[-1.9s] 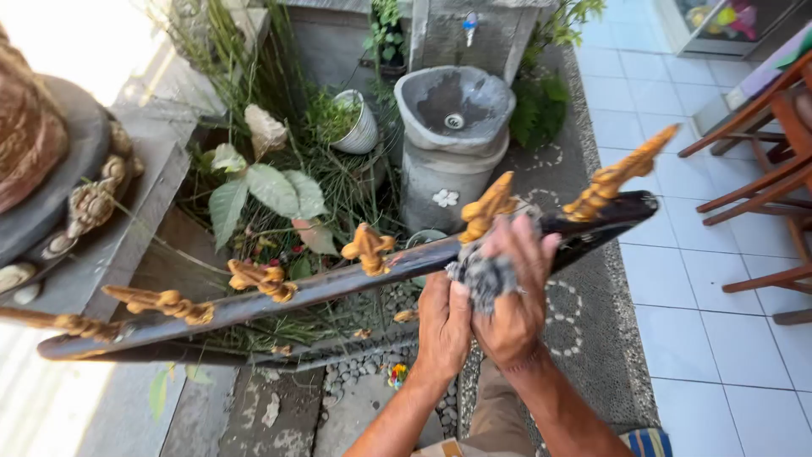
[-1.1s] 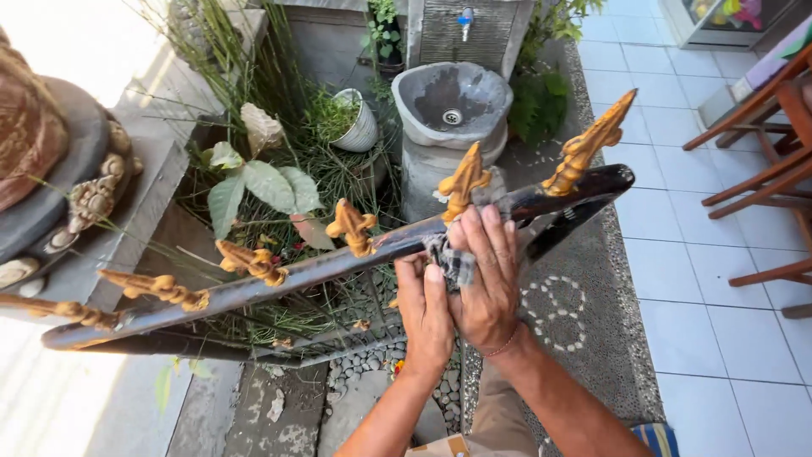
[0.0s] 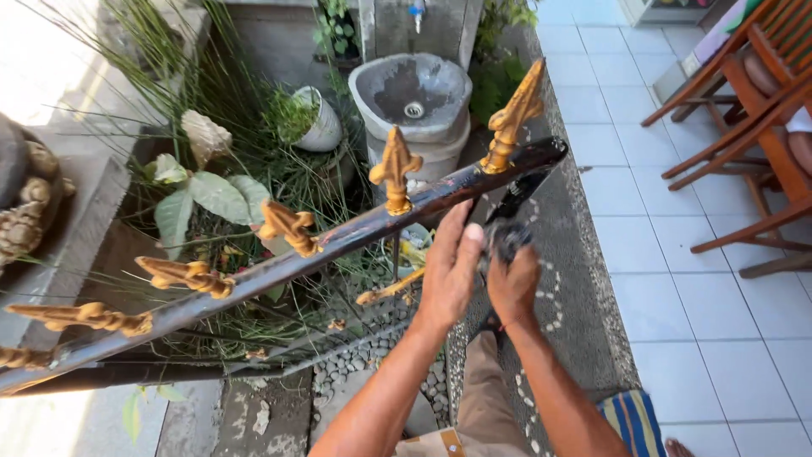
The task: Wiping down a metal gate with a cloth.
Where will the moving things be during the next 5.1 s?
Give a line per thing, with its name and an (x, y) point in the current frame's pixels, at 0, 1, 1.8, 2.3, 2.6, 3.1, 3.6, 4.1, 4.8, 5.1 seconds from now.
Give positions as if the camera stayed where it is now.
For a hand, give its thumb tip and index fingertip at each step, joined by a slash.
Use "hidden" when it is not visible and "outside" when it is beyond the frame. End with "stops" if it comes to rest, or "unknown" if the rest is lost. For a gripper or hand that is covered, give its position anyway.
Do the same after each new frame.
gray checkered cloth: (507, 239) (520, 227) (451, 276) (438, 282) (464, 276) (427, 288) (404, 293) (387, 309) (384, 319) (383, 317)
left hand: (476, 230)/(470, 199) (452, 232)/(469, 218) (420, 280)/(418, 261) (414, 282)/(417, 263) (415, 281)/(418, 262) (381, 310)/(377, 297) (368, 314)/(359, 300) (347, 311)/(361, 299) (345, 319)/(355, 303) (346, 321)/(361, 307)
right hand: (494, 237)/(505, 229) (492, 222)/(519, 218) (454, 291)/(459, 248) (449, 285)/(447, 255) (465, 273)/(465, 254) (431, 288)/(429, 270) (410, 298)/(411, 283) (400, 323)/(390, 307) (397, 327)/(385, 311) (394, 341)/(389, 325)

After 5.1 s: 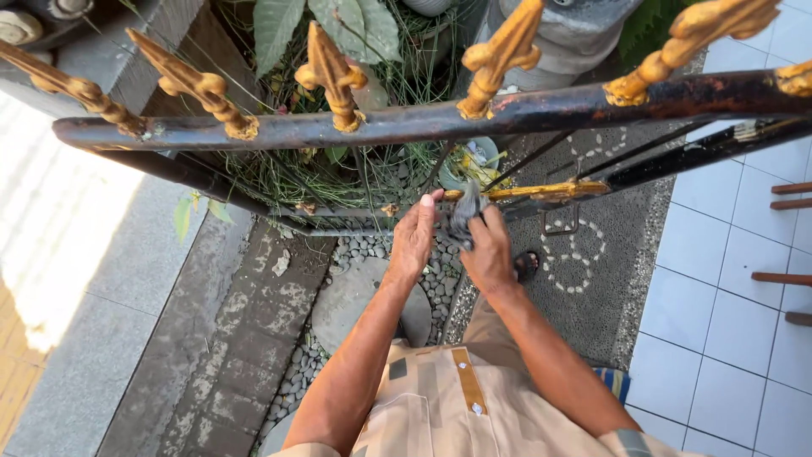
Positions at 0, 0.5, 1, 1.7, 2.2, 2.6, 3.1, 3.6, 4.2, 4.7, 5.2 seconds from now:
gray checkered cloth: (464, 213) (466, 241) (424, 211) (428, 176) (444, 167) (502, 98) (621, 96) (789, 84) (624, 125) (616, 180) outside
black metal gate with gold spikes: (419, 171) (414, 179) (404, 167) (394, 158) (401, 157) (409, 151) (436, 129) (436, 129) (424, 98) (470, 201) (392, 371)
left hand: (426, 201)/(439, 195) (407, 194)/(428, 197) (403, 196)/(429, 200) (407, 182)/(416, 165) (422, 182)/(411, 154) (456, 178)/(458, 138) (535, 194)/(544, 160) (774, 157)/(794, 52) (713, 85)/(671, 63) (766, 157)/(722, 192) outside
right hand: (464, 242)/(469, 223) (466, 244)/(471, 221) (433, 208)/(425, 189) (414, 183)/(437, 155) (440, 174)/(446, 150) (491, 107)/(534, 80) (619, 130)/(679, 81) (802, 59)/outside (633, 110)/(603, 100) (632, 174)/(582, 172) (612, 413)/(583, 434)

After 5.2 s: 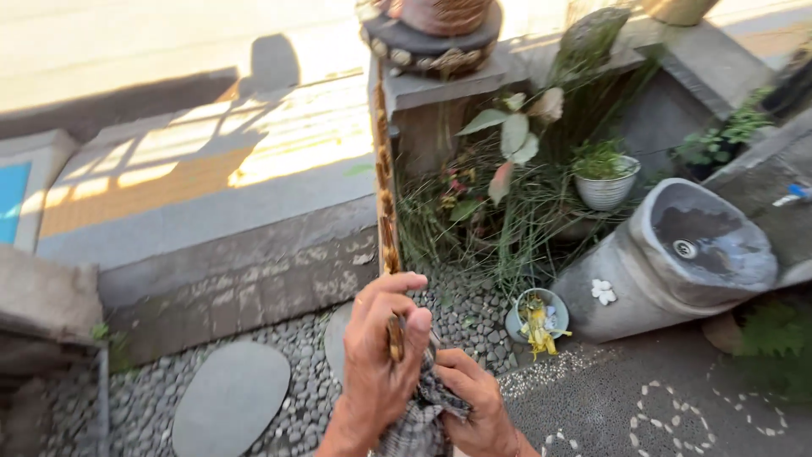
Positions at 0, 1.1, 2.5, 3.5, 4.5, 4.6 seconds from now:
gray checkered cloth: (425, 413) (350, 302) (324, 316) (341, 306) (330, 333) (309, 367)
black metal gate with gold spikes: (391, 248) (354, 246) (351, 263) (341, 270) (330, 274) (328, 272)
left hand: (423, 311)/(409, 312) (332, 327)/(308, 270) (327, 353)/(306, 267) (327, 373)/(307, 277) (268, 375)/(274, 314) (242, 375)/(276, 315)
right hand: (450, 397)/(427, 358) (353, 320)/(339, 297) (327, 344)/(312, 319) (352, 338)/(340, 319) (321, 368)/(313, 347) (299, 407)/(296, 375)

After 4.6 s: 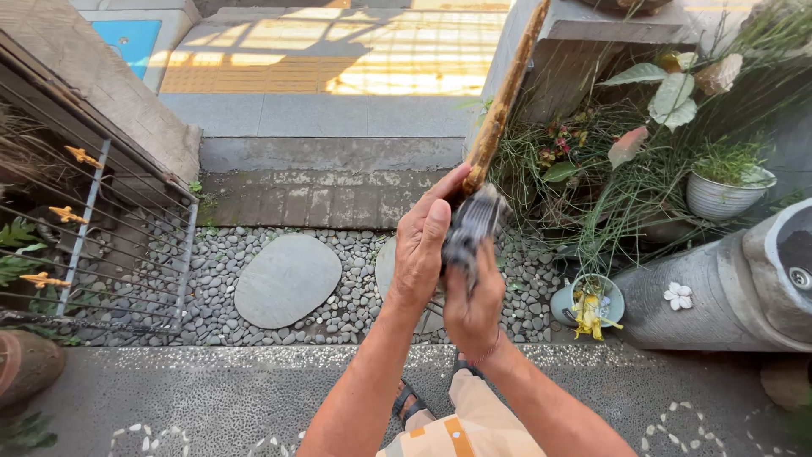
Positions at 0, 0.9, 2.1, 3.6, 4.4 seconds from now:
gray checkered cloth: (472, 228) (468, 224) (462, 238) (497, 231) hidden
black metal gate with gold spikes: (482, 159) (502, 154) (496, 149) (462, 216) (474, 197)
left hand: (444, 205)/(463, 169) (484, 236)/(450, 211) (484, 244)/(460, 227) (462, 288)/(417, 221) (452, 265)/(440, 240)
right hand: (458, 260)/(456, 234) (457, 253)/(462, 238) (452, 260)/(455, 239) (480, 244)/(493, 236) (429, 265)/(433, 253)

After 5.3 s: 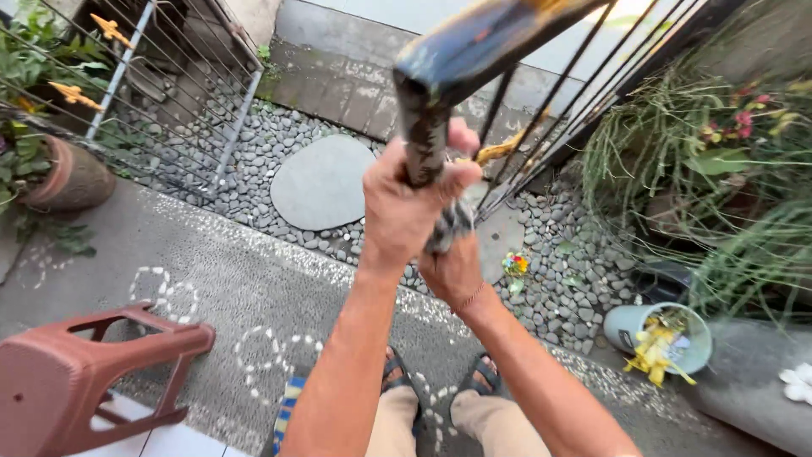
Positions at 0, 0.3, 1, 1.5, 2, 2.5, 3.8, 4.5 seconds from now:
gray checkered cloth: (450, 226) (468, 245) (496, 229) (448, 246) (456, 255) (469, 250) (468, 255) (469, 262)
black metal gate with gold spikes: (520, 127) (519, 150) (490, 209) (482, 219) (487, 215) (486, 222) (486, 219) (492, 205)
left hand: (472, 177)/(456, 137) (447, 246)/(428, 196) (452, 238)/(436, 213) (421, 262)/(431, 225) (436, 255)/(435, 226) (430, 264)/(439, 235) (417, 265)/(436, 256) (452, 266)/(443, 237)
right hand: (421, 231)/(415, 212) (447, 258)/(460, 234) (491, 256)/(494, 251) (428, 255)/(432, 241) (449, 268)/(447, 258) (464, 258)/(458, 251) (470, 262)/(468, 254) (455, 270)/(460, 258)

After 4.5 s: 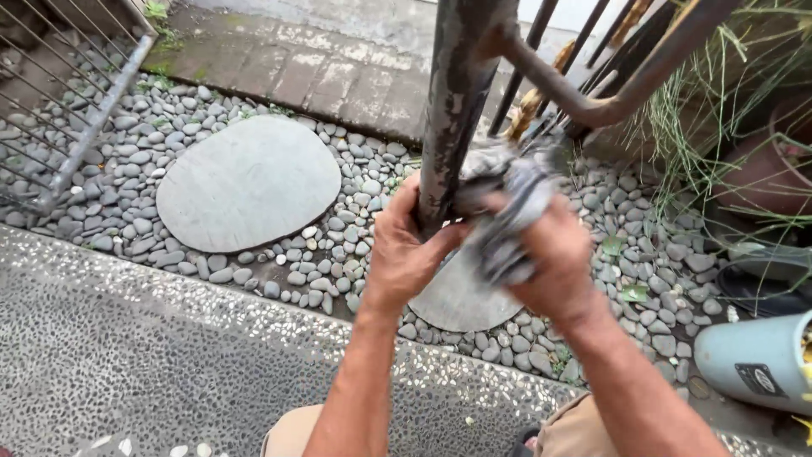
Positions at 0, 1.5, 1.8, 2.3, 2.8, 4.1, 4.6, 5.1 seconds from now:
gray checkered cloth: (507, 209) (500, 281) (639, 322) outside outside outside outside outside
black metal gate with gold spikes: (552, 76) (659, 135) (754, 178) outside outside outside outside outside
left hand: (469, 226)/(448, 176) (486, 282)/(515, 270) (617, 336)/(616, 311) outside outside outside outside outside
right hand: (478, 233)/(491, 198) (481, 376)/(474, 321) (614, 427)/(609, 376) outside outside outside outside outside

